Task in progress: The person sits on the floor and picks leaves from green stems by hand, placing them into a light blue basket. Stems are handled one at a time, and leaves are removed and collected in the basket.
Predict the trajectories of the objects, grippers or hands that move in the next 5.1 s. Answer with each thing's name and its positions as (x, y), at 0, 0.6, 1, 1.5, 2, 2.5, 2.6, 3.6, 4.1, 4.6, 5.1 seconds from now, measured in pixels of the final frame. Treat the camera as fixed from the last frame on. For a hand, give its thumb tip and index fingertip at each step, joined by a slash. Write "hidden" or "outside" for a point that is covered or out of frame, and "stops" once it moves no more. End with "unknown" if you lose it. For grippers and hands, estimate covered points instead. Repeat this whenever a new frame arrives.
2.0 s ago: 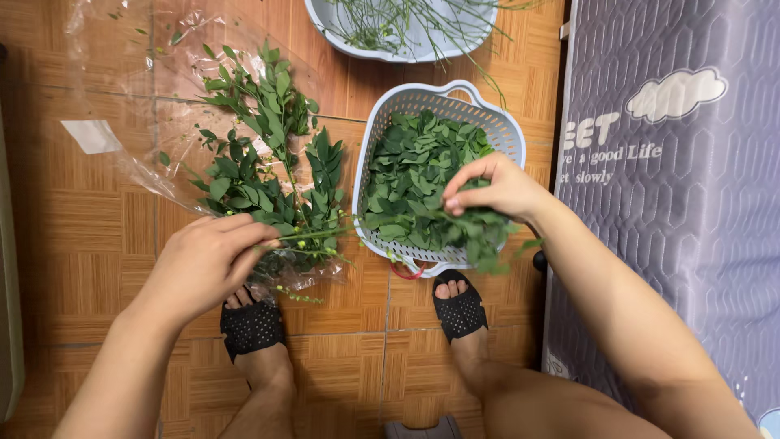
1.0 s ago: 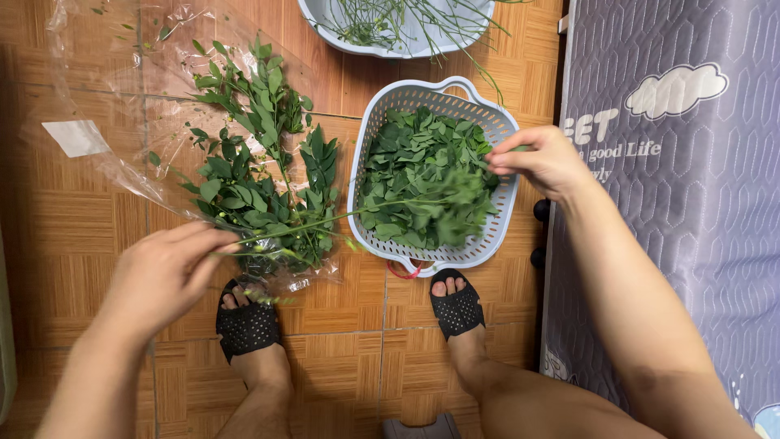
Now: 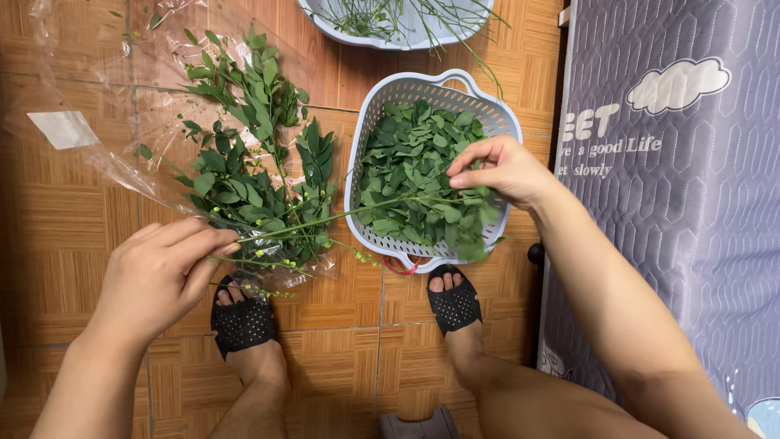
long thin green stem with buds: (351, 213) (349, 204) (344, 192) (345, 195) (345, 200) (345, 197) (345, 200) (355, 205) (354, 205) (349, 210) (352, 216)
left hand: (222, 254)/(229, 239) (208, 256)/(218, 238) (208, 247)/(211, 232) (214, 242)/(218, 230) (216, 242)/(224, 231) (208, 239)/(214, 230) (209, 242)/(215, 231) (225, 244)/(238, 235) (228, 243)/(238, 233) (219, 246)/(236, 236) (222, 252)/(238, 243)
right hand: (454, 184)/(449, 172) (483, 169)/(479, 158) (482, 166)/(469, 144) (448, 174)/(447, 158) (450, 172)/(445, 165) (465, 161)/(461, 153) (467, 165)/(462, 155) (478, 163)/(477, 152) (463, 162)/(454, 155) (458, 188)/(454, 180) (471, 186)/(467, 172)

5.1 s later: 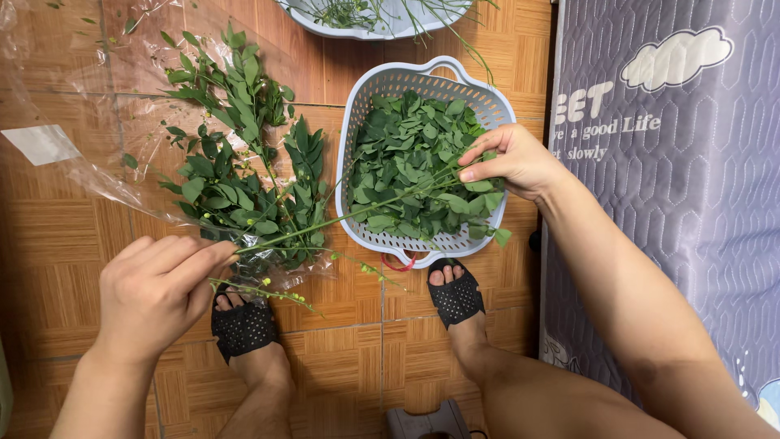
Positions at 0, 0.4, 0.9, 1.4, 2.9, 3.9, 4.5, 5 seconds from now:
long thin green stem with buds: (345, 216) (347, 216) (329, 217) (325, 200) (303, 192) (239, 152) outside outside
left hand: (212, 260)/(227, 250) (207, 258)/(228, 249) (170, 259)/(189, 249) (183, 263)/(189, 251) (163, 260)/(160, 257) (126, 253)/(127, 248) outside outside
right hand: (468, 178)/(463, 163) (471, 176)/(467, 159) (491, 151)/(487, 142) (465, 140)/(439, 139) (476, 164)/(469, 156) (485, 137)/(474, 130) (470, 154)/(470, 142) (470, 155)/(474, 146)

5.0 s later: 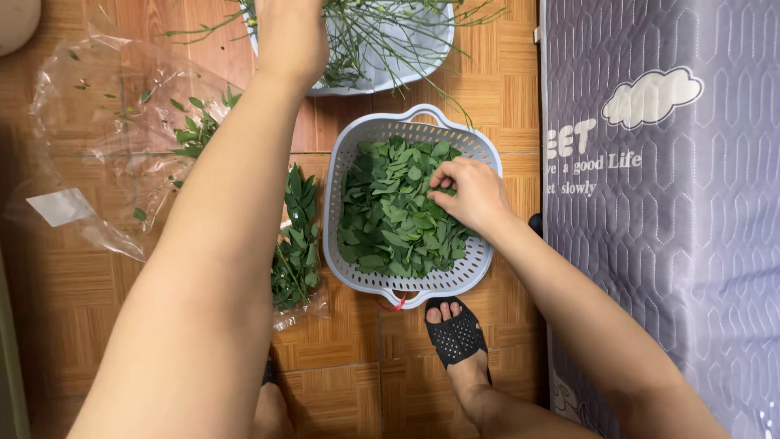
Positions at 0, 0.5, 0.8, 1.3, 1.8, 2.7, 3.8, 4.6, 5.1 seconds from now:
leafy green branched stem with berries: (207, 128) (207, 128) (207, 128) (207, 128) (207, 128) (188, 201) (187, 208) (208, 194) (225, 192)
left hand: (313, 25)/outside (304, 49)/(322, 5) (216, 166)/(227, 109) (152, 277)/(136, 251) (170, 289)/(155, 292) (225, 318)/(230, 294) (217, 332)/(210, 292) (222, 318)/(206, 285) (236, 317)/(224, 282)
right hand: (433, 195)/(437, 186) (430, 190)/(432, 188) (446, 180)/(448, 175) (369, 73)/(367, 66) (254, 214)/(260, 202) (201, 225)/(214, 232) (216, 271)/(218, 267) (248, 221)/(242, 231) (333, 188)/(330, 179)

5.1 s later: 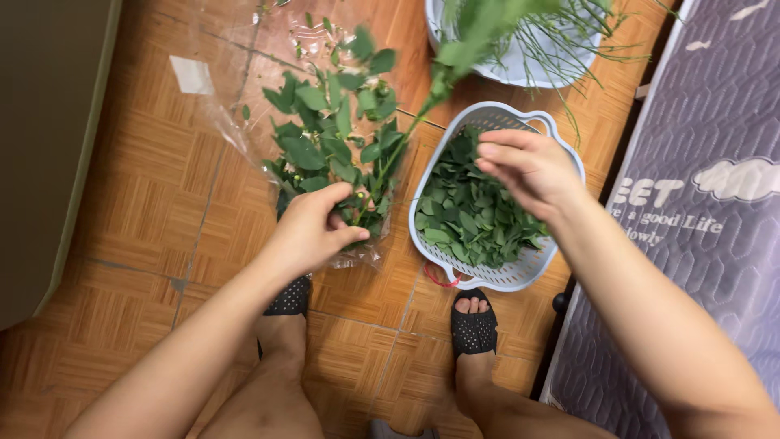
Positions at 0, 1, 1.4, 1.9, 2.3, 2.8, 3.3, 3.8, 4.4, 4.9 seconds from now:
leafy green branched stem with berries: (396, 116) (446, 105) (445, 105) (436, 103) (433, 105) (433, 98) (470, 33) outside outside outside
left hand: (366, 234)/(362, 198) (425, 219)/(432, 187) (426, 222)/(433, 193) (418, 220)/(425, 189) (415, 221)/(422, 189) (416, 219)/(424, 186) (458, 179)/(476, 138) (438, 139)/(439, 104) (383, 111)/(375, 76) (364, 122)/(357, 90)
right hand: (490, 149)/(482, 140) (531, 200)/(530, 183) (492, 189)/(497, 180) (488, 190)/(491, 184) (484, 184)/(486, 177) (497, 174)/(503, 172) (565, 70)/(565, 61) (539, 62)/(557, 33) (422, 93)/(421, 64) (382, 62)/(396, 33)

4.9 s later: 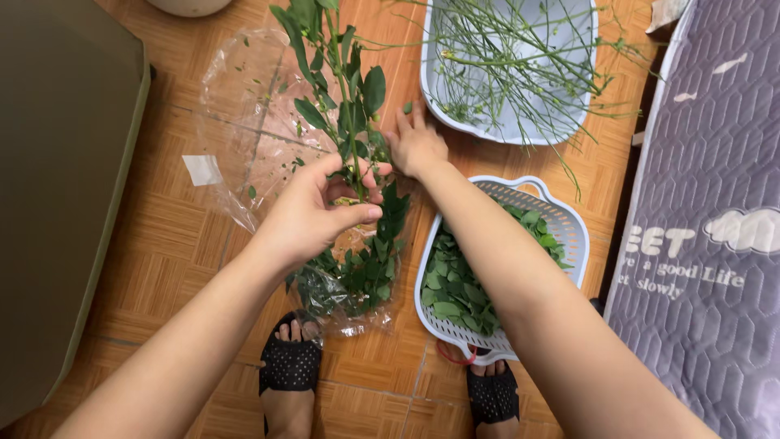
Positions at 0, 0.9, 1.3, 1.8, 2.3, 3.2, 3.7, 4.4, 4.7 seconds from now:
leafy green branched stem with berries: (341, 88) (444, 153) (501, 208) (478, 204) (472, 202) (481, 203) (475, 199) (467, 201) (478, 207)
left hand: (376, 212)/(369, 185) (454, 291)/(451, 262) (490, 340)/(492, 312) (492, 312)/(487, 292) (490, 308)/(484, 290) (481, 309)/(477, 291) (487, 301)/(475, 289) (478, 300)/(468, 289) (482, 309)/(474, 298)
right hand: (390, 136)/(403, 108) (510, 263)/(490, 253) (498, 314)/(492, 295) (504, 311)/(503, 291) (502, 301)/(500, 289) (522, 287)/(511, 265) (528, 294)/(518, 278) (538, 286)/(525, 254) (554, 299)/(533, 241)

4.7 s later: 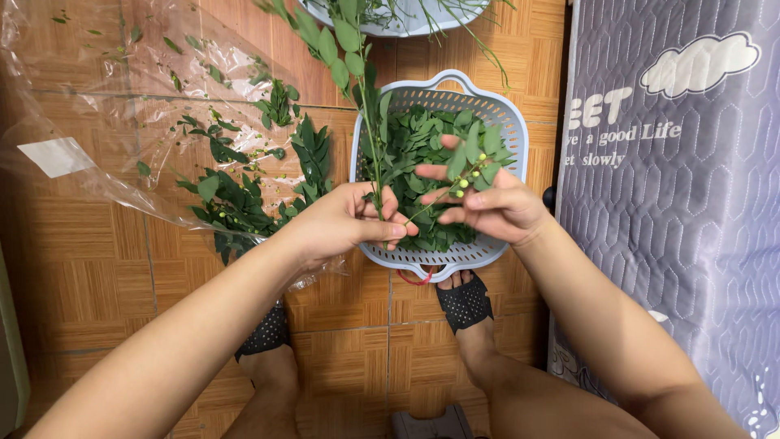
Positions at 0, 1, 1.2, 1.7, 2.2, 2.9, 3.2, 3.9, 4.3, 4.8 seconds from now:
leafy green branched stem with berries: (368, 116) (429, 107) (435, 106) (436, 105) (414, 99) (413, 101) (393, 96) (390, 93) (393, 91) (397, 91)
left hand: (399, 229)/(388, 219) (408, 209)/(409, 213) (406, 211)/(410, 215) (397, 204)/(399, 205) (392, 194)/(396, 199) (383, 195)/(387, 198) (377, 186)/(381, 191) (384, 185)/(384, 189) (383, 189)/(385, 192) (380, 192)/(385, 185)
right hand: (472, 199)/(445, 140) (468, 178)/(440, 187) (448, 181)/(438, 181) (462, 168)/(453, 173) (484, 165)/(456, 154) (473, 181)/(464, 171) (474, 184)/(464, 173) (471, 171)/(472, 159) (471, 166)/(462, 145) (468, 166)/(470, 142)

